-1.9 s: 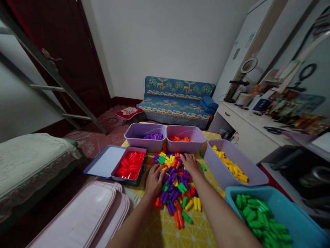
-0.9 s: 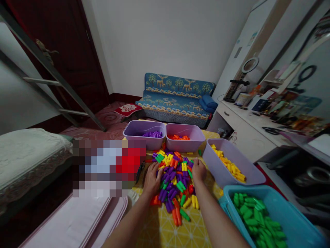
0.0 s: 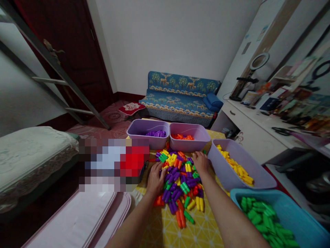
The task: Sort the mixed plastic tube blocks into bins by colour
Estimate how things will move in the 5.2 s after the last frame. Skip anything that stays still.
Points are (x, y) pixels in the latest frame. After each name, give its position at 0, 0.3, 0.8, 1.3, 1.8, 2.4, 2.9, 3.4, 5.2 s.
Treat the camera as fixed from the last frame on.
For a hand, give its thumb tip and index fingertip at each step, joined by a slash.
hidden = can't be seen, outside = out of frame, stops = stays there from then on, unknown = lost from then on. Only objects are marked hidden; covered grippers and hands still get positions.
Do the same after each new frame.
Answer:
left hand: (165, 169)/(165, 164) (165, 169)/(165, 164) (165, 169)/(165, 164) (165, 169)/(165, 164) (165, 169)/(165, 164) (164, 169)/(165, 164) (164, 169)/(165, 164) (164, 167)/(166, 163) (200, 177)/(205, 174)
right hand: (195, 154)/(195, 153) (198, 153)/(197, 157) (194, 156)/(194, 156) (192, 156)/(190, 156) (201, 176)/(203, 172) (202, 172)/(199, 168) (194, 174)/(199, 167) stops

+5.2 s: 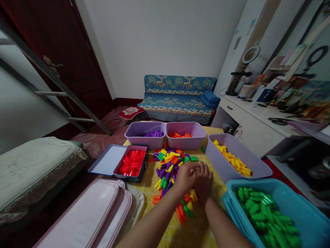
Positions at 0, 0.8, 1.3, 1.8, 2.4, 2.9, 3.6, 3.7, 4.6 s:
purple tube block: hidden (159, 163) (156, 163) (153, 147) (158, 128) hidden hidden hidden hidden
left hand: (196, 171)/(201, 168) (162, 164)/(163, 161) (161, 164)/(159, 158) (157, 147)/(157, 146) (161, 130)/(160, 129) unknown

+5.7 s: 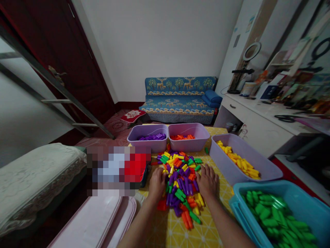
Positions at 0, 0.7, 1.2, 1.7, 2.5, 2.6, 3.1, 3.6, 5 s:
purple tube block: hidden hidden hidden (171, 175) (164, 171) (165, 173) (159, 150) hidden hidden
left hand: (165, 173)/(166, 171) (168, 175)/(169, 170) (175, 181)/(177, 171) (170, 179)/(173, 173) (168, 174)/(166, 171) (167, 175)/(167, 173) (159, 145)/(159, 143) (157, 132)/(153, 128) (166, 173)/(170, 165)

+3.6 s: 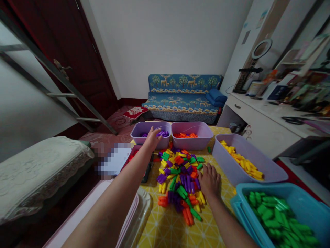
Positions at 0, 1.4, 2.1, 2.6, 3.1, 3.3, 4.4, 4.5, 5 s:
bunch of orange tube blocks: hidden hidden (172, 157) (166, 171) (166, 179) (167, 182) (154, 151) (154, 151) (174, 139)
left hand: (160, 129)/(157, 125) (169, 170)/(172, 162) (174, 158)/(175, 156) (166, 178)/(167, 169) (170, 206)/(172, 192) (171, 183)/(171, 177) (156, 154)/(155, 150) (155, 154)/(155, 150) (175, 142)/(175, 137)

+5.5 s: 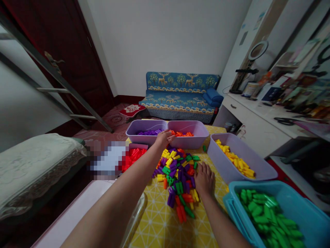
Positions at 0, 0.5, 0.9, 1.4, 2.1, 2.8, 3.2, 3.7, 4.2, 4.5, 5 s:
green tube block: hidden hidden hidden hidden (163, 161) (229, 172) (257, 200) hidden hidden hidden hidden
purple tube block: hidden hidden hidden hidden hidden (225, 183) (247, 194) (251, 194) (203, 168) (173, 163) (157, 133)
left hand: (172, 132)/(168, 129) (165, 173)/(164, 162) (162, 178)/(156, 166) (164, 175)/(168, 165) (165, 163)/(165, 161) (228, 172)/(227, 180) (257, 204)/(251, 199) (265, 206)/(257, 195) (208, 171)/(208, 164) (179, 166)/(174, 158) (156, 126)/(156, 127)

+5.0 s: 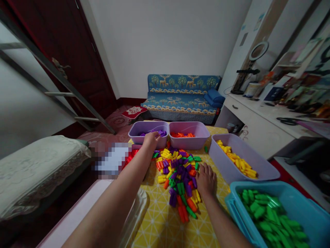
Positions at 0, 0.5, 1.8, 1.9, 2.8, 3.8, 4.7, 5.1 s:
left hand: (158, 128)/(158, 128) (163, 151)/(164, 145) (178, 165)/(180, 160) (173, 168)/(177, 163) (166, 171)/(168, 160) (164, 171)/(162, 163) stops
right hand: (199, 171)/(201, 165) (199, 171)/(200, 165) (199, 172)/(200, 165) (199, 172)/(200, 165) (199, 172)/(200, 165) (203, 170)/(201, 166) (189, 173)/(188, 165) (187, 166)/(187, 167)

